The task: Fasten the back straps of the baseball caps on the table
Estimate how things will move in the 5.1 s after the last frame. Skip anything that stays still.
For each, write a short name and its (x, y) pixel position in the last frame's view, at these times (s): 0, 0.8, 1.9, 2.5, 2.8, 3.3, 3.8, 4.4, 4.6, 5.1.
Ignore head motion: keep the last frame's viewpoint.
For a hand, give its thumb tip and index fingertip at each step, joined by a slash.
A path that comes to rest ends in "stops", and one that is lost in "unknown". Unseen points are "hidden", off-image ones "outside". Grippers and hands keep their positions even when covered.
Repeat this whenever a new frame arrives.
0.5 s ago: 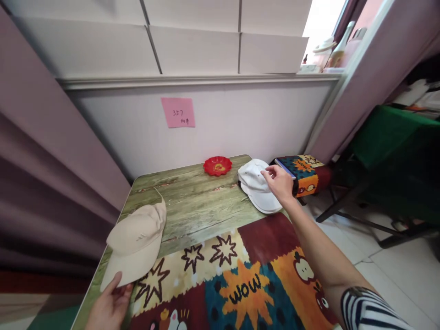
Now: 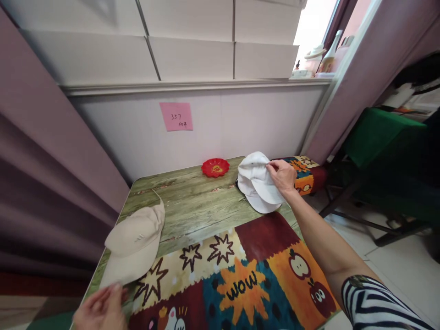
white cap with small dark emblem: (259, 177) (206, 231) (204, 261) (195, 254) (192, 251) (224, 263) (189, 230) (126, 248) (128, 248) (123, 250)
right hand: (268, 165)/(268, 166) (229, 241)/(229, 240) (205, 227)/(211, 236) (239, 198)/(226, 205) (226, 246)/(215, 236) (236, 208)/(231, 211) (236, 218)/(231, 218) (225, 237)/(223, 237) stops

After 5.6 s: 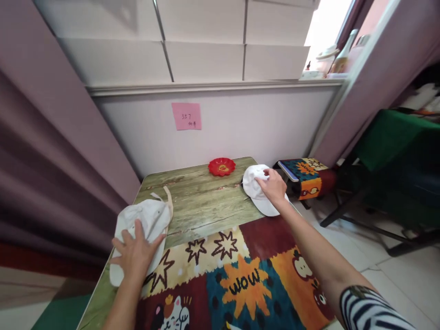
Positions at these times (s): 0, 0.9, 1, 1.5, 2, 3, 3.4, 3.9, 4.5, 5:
white cap with CK logo: (261, 188) (234, 201) (230, 202) (224, 244) (215, 252) (223, 242) (216, 222) (138, 239) (137, 234) (137, 234)
left hand: (162, 229)/(138, 221) (219, 195)/(216, 184) (217, 194)/(213, 183) (220, 222)/(218, 222) (179, 201)/(180, 199) (183, 231)/(209, 223) (182, 243)/(183, 234) (117, 273)/(113, 263) (141, 248)/(103, 244) (159, 243)/(130, 237)
right hand: (257, 179)/(262, 175) (253, 200)/(253, 201) (255, 210)/(253, 212) (227, 211)/(222, 216) (260, 217)/(230, 213) (255, 199)/(233, 200) (248, 208)/(236, 204) (233, 222)/(225, 219) (250, 203)/(246, 204) (261, 180)/(267, 175)

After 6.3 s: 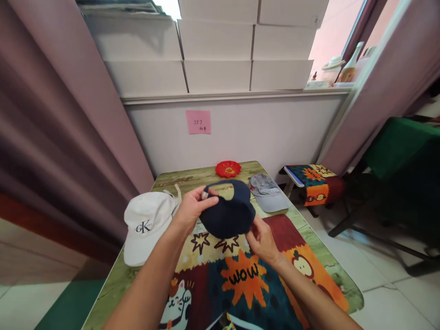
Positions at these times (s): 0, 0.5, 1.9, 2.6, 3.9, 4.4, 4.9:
navy baseball cap: (228, 210) (228, 249) (223, 250) (221, 269) (146, 229) (148, 225) (148, 225)
left hand: (220, 199)/(215, 195) (231, 242)/(224, 228) (199, 232)/(197, 232) (174, 275)/(203, 268) (130, 249)/(123, 242) unknown
right hand: (248, 226)/(246, 225) (222, 225)/(226, 229) (251, 222)/(241, 220) (254, 205)/(246, 206) (253, 220)/(248, 218) (286, 191)/(284, 193) (270, 184)/(277, 182)

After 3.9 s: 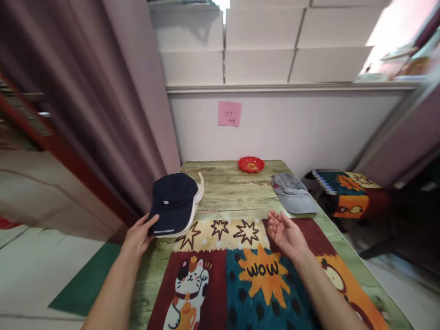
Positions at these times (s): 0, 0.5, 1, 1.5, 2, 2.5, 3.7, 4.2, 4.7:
gray cap with Always lettering: (293, 192) (293, 192) (291, 190) (280, 200) (256, 207) (242, 221) (251, 214) (246, 215) (247, 215)
right hand: (277, 214)/(273, 211) (318, 190)/(315, 192) (297, 183)/(305, 182) (296, 180)/(289, 177) (287, 211)/(279, 202) (245, 220)/(243, 215) (255, 199)/(252, 193) (253, 198)/(250, 196) (253, 196)/(247, 195)

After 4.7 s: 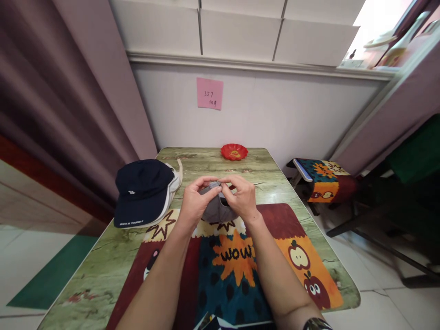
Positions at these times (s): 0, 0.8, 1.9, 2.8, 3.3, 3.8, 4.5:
gray cap with Always lettering: (219, 204) (219, 206) (219, 202) (222, 205) (214, 198) (212, 205) (141, 152)
left hand: (222, 188)/(217, 179) (221, 189)/(219, 183) (210, 182)/(204, 177) (215, 187)/(210, 183) (203, 155)/(196, 157) (177, 203)/(197, 206) (119, 173)/(117, 167)
right hand: (224, 185)/(218, 184) (227, 180)/(223, 179) (234, 185)/(234, 190) (237, 175)/(246, 186) (234, 207)/(229, 202) (243, 169)/(238, 170) (241, 177)/(239, 174)

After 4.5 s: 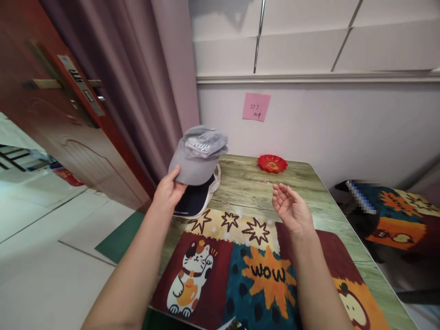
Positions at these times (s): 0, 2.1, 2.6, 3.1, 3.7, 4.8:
gray cap with Always lettering: (199, 153) (189, 178) (189, 178) (189, 178) (192, 180) (252, 203)
left hand: (183, 168)/(182, 163) (254, 141)/(258, 167) (249, 142)/(254, 168) (250, 155)/(252, 178) (182, 178)/(173, 176) (240, 181)/(234, 182)

